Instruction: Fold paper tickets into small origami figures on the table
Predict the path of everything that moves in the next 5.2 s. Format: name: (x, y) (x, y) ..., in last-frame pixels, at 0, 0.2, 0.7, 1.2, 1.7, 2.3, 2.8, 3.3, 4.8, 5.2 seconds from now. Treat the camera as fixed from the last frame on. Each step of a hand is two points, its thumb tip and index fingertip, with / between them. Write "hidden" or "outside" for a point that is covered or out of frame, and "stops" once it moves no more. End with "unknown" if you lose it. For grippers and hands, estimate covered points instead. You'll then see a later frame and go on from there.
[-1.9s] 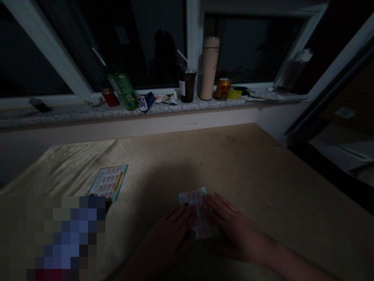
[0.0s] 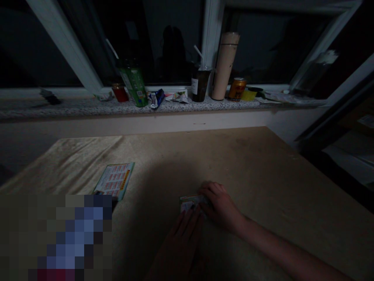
left hand: (199, 255)/(205, 217) (199, 252)/(205, 216) (199, 255)/(204, 214) (201, 259)/(205, 214) (203, 261)/(209, 217) (203, 260)/(207, 217) (208, 261)/(207, 217) (202, 254)/(200, 215) (203, 260)/(198, 220) (199, 248)/(195, 211)
right hand: (203, 203)/(196, 194) (203, 200)/(198, 195) (203, 200)/(198, 195) (202, 200)/(197, 195) (202, 200)/(197, 195) (201, 197)/(198, 195) (210, 231)/(196, 210) (214, 264)/(201, 217) (216, 257)/(204, 215) (217, 255)/(201, 225)

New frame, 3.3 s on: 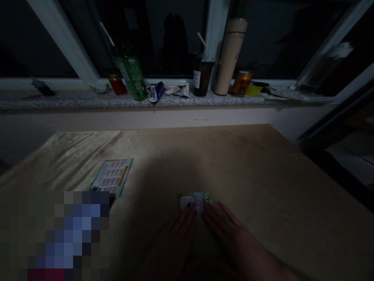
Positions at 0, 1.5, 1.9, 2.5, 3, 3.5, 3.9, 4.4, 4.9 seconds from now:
printed paper ticket: (195, 204) (193, 205) (196, 204) (192, 204) (192, 207) (191, 206) (189, 201) (188, 198) (187, 196)
left hand: (201, 254)/(200, 215) (202, 260)/(197, 219) (198, 248)/(195, 210) (191, 231)/(188, 203) (185, 223)/(191, 208) (182, 245)/(190, 210) (182, 245)/(187, 207) (180, 240)/(185, 206) (189, 241)/(192, 204)
right hand: (213, 264)/(201, 216) (215, 257)/(204, 214) (216, 255)/(201, 224) (204, 230)/(192, 204) (202, 231)/(190, 209) (200, 220)/(191, 210) (195, 203)/(191, 203) (192, 188)/(193, 193) (194, 188)/(191, 193)

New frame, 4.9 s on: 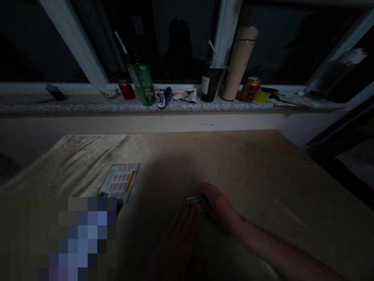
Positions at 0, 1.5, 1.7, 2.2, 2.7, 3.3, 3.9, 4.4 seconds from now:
left hand: (198, 253)/(201, 214) (200, 255)/(201, 210) (200, 256)/(202, 211) (200, 256)/(201, 210) (206, 261)/(201, 209) (208, 254)/(204, 209) (205, 252)/(200, 212) (203, 251)/(197, 213)
right hand: (202, 196)/(200, 201) (202, 194)/(201, 195) (202, 195)/(201, 195) (202, 195)/(201, 195) (202, 195)/(199, 196) (215, 250)/(201, 212) (208, 249)/(200, 215) (211, 242)/(201, 214)

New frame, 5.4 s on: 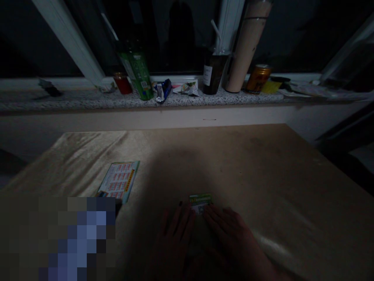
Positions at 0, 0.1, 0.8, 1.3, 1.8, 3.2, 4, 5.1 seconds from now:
printed paper ticket: (200, 204) (200, 204) (200, 204) (200, 205) (201, 204) (195, 205) (200, 205) (204, 213)
left hand: (202, 253)/(197, 214) (201, 252)/(197, 214) (198, 249)/(196, 217) (200, 252)/(197, 216) (208, 257)/(207, 219) (200, 245)/(201, 214) (196, 249)/(193, 214) (197, 249)/(209, 222)
right hand: (211, 245)/(203, 216) (211, 246)/(203, 216) (211, 245)/(203, 215) (212, 251)/(203, 215) (212, 246)/(201, 216) (205, 212)/(189, 194) (205, 220)/(190, 212) (225, 234)/(215, 228)

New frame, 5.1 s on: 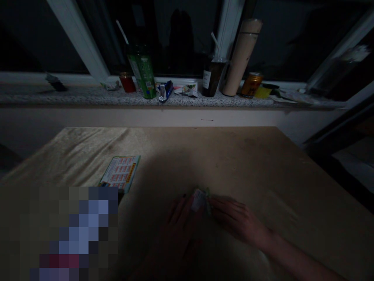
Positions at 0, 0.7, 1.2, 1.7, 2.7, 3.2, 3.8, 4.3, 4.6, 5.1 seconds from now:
printed paper ticket: (200, 201) (198, 198) (194, 198) (193, 197) (191, 195) (191, 195) (191, 195) (191, 195) (190, 193) (194, 194)
left hand: (193, 233)/(205, 208) (195, 239)/(196, 207) (196, 241)/(199, 209) (195, 249)/(198, 209) (195, 244)/(199, 205) (196, 245)/(199, 206) (198, 248)/(200, 206) (202, 251)/(202, 206) stops
right hand: (219, 219)/(210, 214) (219, 215)/(209, 210) (211, 210)/(203, 205) (210, 211)/(202, 208) (196, 192)/(201, 191) (197, 191)/(201, 191) (197, 191)/(199, 190) (196, 190)/(199, 190) (203, 219)/(194, 197) (206, 232)/(195, 202)

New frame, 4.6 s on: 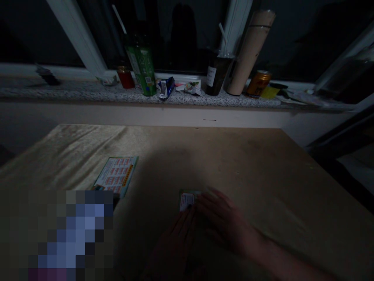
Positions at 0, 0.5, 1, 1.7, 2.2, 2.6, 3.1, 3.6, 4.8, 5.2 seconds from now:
printed paper ticket: (191, 200) (195, 200) (194, 201) (194, 202) (194, 202) (195, 206) (200, 208) (201, 206) (198, 207) (196, 203)
left hand: (205, 266)/(203, 215) (204, 263)/(202, 214) (203, 266)/(201, 215) (204, 267)/(202, 214) (201, 264)/(201, 216) (192, 233)/(202, 222) (185, 233)/(204, 217) (209, 263)/(214, 220) (204, 257)/(207, 213) (202, 256)/(205, 213)
right hand: (204, 229)/(195, 205) (208, 243)/(197, 210) (214, 224)/(201, 205) (213, 220)/(206, 199) (210, 225)/(200, 204) (211, 230)/(201, 222) (216, 221)/(207, 215) (215, 206)/(209, 200) (214, 219)/(207, 208) (210, 230)/(200, 214)

